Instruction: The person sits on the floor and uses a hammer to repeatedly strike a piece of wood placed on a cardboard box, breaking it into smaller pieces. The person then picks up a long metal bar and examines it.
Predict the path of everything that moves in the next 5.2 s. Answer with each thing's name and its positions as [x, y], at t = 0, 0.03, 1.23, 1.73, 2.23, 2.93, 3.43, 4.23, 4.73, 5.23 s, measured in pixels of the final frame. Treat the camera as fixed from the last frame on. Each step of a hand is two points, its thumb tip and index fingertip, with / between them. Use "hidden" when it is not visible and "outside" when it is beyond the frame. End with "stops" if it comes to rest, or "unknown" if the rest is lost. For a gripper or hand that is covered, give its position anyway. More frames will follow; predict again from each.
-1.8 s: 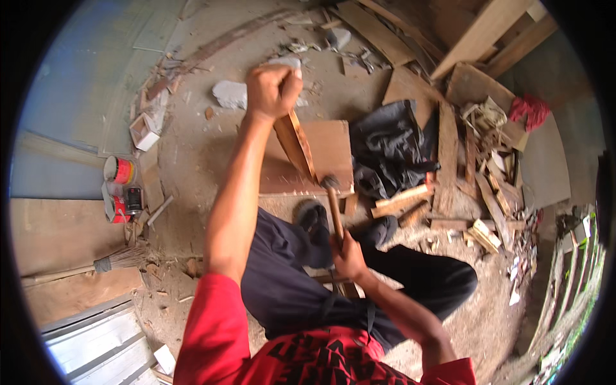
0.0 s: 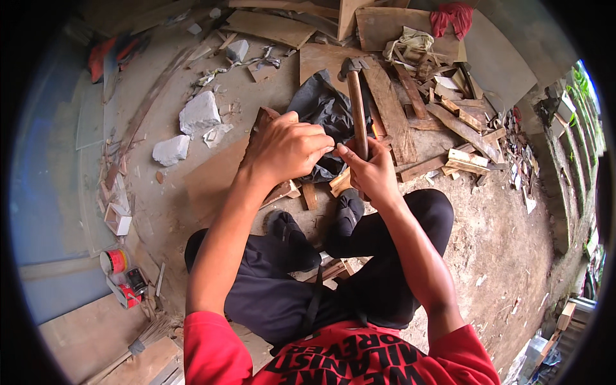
claw hammer with wooden handle: [357, 111] [355, 112] [271, 208] [291, 218] [273, 224] [276, 220] [271, 210] [270, 227] [263, 229] [203, 218]
short brown wooden plank: [262, 144] [259, 146] [185, 199] [164, 241] [173, 259] [184, 230] [200, 191] [176, 244] [191, 230] [170, 213]
left hand: [327, 149]/[327, 146] [325, 149]/[325, 145] [161, 133]/[180, 152] [160, 157]/[179, 171] [206, 169]/[209, 181] [239, 147]/[236, 160] [258, 114]/[246, 131] [220, 158]/[211, 169] [238, 149]/[231, 151] [177, 118]/[179, 133]
right hand: [341, 149]/[348, 153] [338, 149]/[345, 153] [293, 226]/[287, 211] [308, 229]/[303, 223] [293, 237]/[288, 232] [295, 230]/[294, 231] [287, 232]/[289, 228] [289, 252]/[305, 241] [282, 252]/[294, 245] [209, 171]/[235, 210]

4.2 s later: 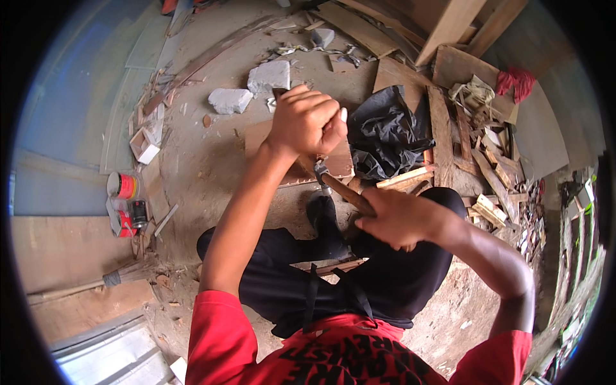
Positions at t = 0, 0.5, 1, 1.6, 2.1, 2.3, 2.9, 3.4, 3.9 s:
claw hammer with wooden handle: [348, 194] [342, 193] [321, 152] [293, 102] [299, 134] [316, 139] [288, 191] [297, 205] [307, 210]
short brown wooden plank: [304, 159] [300, 159] [286, 133] [279, 103] [272, 137] [285, 147] [276, 150] stops
left hand: [342, 113]/[326, 118] [354, 113]/[345, 113] [301, 62]/[291, 77] [284, 47]/[282, 65] [249, 87]/[254, 103] [270, 96]/[272, 102] [251, 197]/[249, 197] [276, 212]/[276, 208] [272, 216]/[270, 214]
right hand: [361, 222]/[374, 218] [356, 219]/[365, 218] [360, 112]/[354, 158] [307, 57]/[315, 84] [351, 131]/[354, 160] [392, 121]/[383, 150] [322, 152]/[328, 181] [327, 187]/[336, 210] [331, 193]/[340, 218]

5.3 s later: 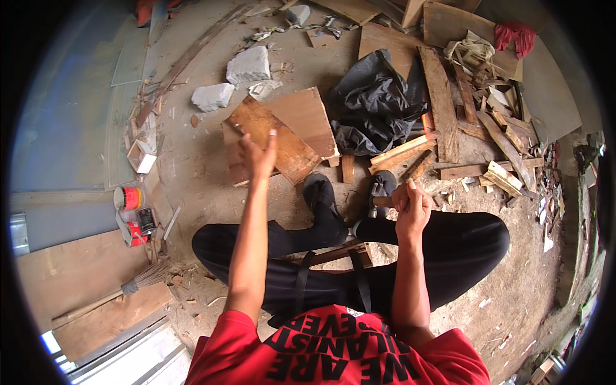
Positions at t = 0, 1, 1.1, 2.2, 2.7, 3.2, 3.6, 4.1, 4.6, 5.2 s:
claw hammer with wooden handle: [384, 201] [344, 172] [342, 163] [318, 92] [319, 99] [313, 109] [291, 125] [260, 168] [243, 152] [324, 114]
short brown wooden plank: [273, 140] [285, 148] [282, 144] [277, 139] [277, 143] [281, 143] [273, 140] [270, 164] [260, 153] [263, 145]
left hand: [275, 133]/[247, 133] [292, 178]/[280, 144] [284, 174]/[275, 143] [279, 171]/[273, 144] [287, 179]/[273, 150] [285, 172]/[274, 146] [276, 177]/[261, 150] [259, 176]/[263, 168] [245, 157]/[253, 149] [245, 153]/[253, 139]
right hand: [411, 180]/[404, 204] [409, 117]/[384, 141] [411, 106]/[383, 128] [342, 16]/[341, 32] [355, 26]/[352, 43] [359, 39]/[359, 58] [340, 41]/[351, 69] [255, 164]/[288, 161] [180, 121]/[217, 140] [344, 43]/[352, 62]

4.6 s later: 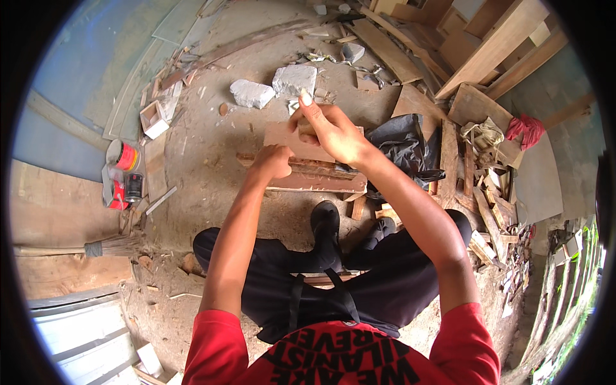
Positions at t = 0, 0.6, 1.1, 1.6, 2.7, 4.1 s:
claw hammer with wooden handle: [337, 162] [393, 158] [430, 171] [432, 168] [454, 165] [434, 162]
left hand: [283, 164]/[291, 159] [284, 160]/[295, 151] [291, 184]/[298, 160] [352, 176]/[353, 162] [406, 176]/[405, 183] [405, 173]/[402, 173]
right hand: [295, 104]/[308, 139] [430, 113]/[430, 130] [462, 136]/[463, 152] [477, 134]/[476, 149] [441, 138]/[447, 159] [421, 146]/[417, 153]

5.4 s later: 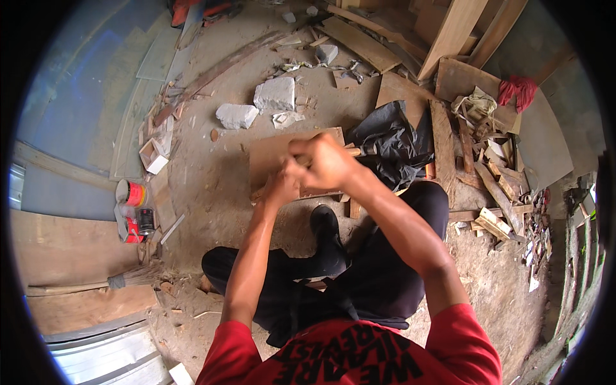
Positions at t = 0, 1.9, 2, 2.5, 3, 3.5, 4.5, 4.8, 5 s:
claw hammer with wooden handle: [346, 153] [321, 167] [321, 168] [326, 180] [330, 192] [348, 194] [411, 186] [404, 194] [409, 206]
short brown wooden plank: [303, 176] hidden hidden [310, 173] [313, 176] [322, 179] [325, 169] stops
left hand: [301, 176]/[303, 164] [292, 184]/[289, 172] [292, 185]/[288, 174] [292, 191]/[288, 178] [303, 187]/[292, 172] [306, 188]/[301, 172] [357, 196]/[359, 177] [364, 205]/[364, 200] [370, 208]/[370, 204]
right hand: [288, 164]/[296, 161] [257, 201]/[263, 194] [260, 202]/[265, 196] [270, 224]/[277, 218] [277, 234]/[290, 233] [307, 233]/[312, 233] [444, 164]/[447, 184] [426, 167]/[435, 187] [413, 174]/[426, 193]

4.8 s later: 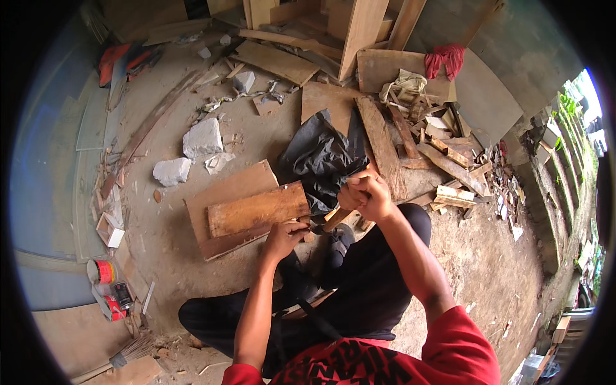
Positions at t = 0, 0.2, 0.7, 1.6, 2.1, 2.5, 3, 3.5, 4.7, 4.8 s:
claw hammer with wooden handle: [337, 218] [347, 228] [369, 208] [320, 213] [317, 219] [321, 221] [289, 207] [243, 172] [218, 187] [235, 190]
short brown wooden plank: [258, 210] [258, 210] [258, 210] [220, 222] [227, 228] [232, 228] [229, 221] [230, 222] [213, 232] [220, 238]
left hand: [309, 231]/[309, 225] [314, 233]/[314, 229] [301, 212]/[286, 180] [190, 227]/[198, 223] [236, 224]/[223, 217] [261, 237]/[248, 197] [253, 237]/[222, 188] [264, 227]/[227, 182] [202, 171]/[220, 193] [215, 177]/[235, 194]
right hand: [353, 184]/[369, 200] [341, 194]/[362, 208] [364, 168]/[377, 190] [322, 154]/[331, 184] [308, 163]/[322, 192] [310, 165]/[321, 195] [303, 38]/[296, 102] [183, 15]/[207, 60] [146, 64]/[173, 80] [159, 72]/[185, 86]

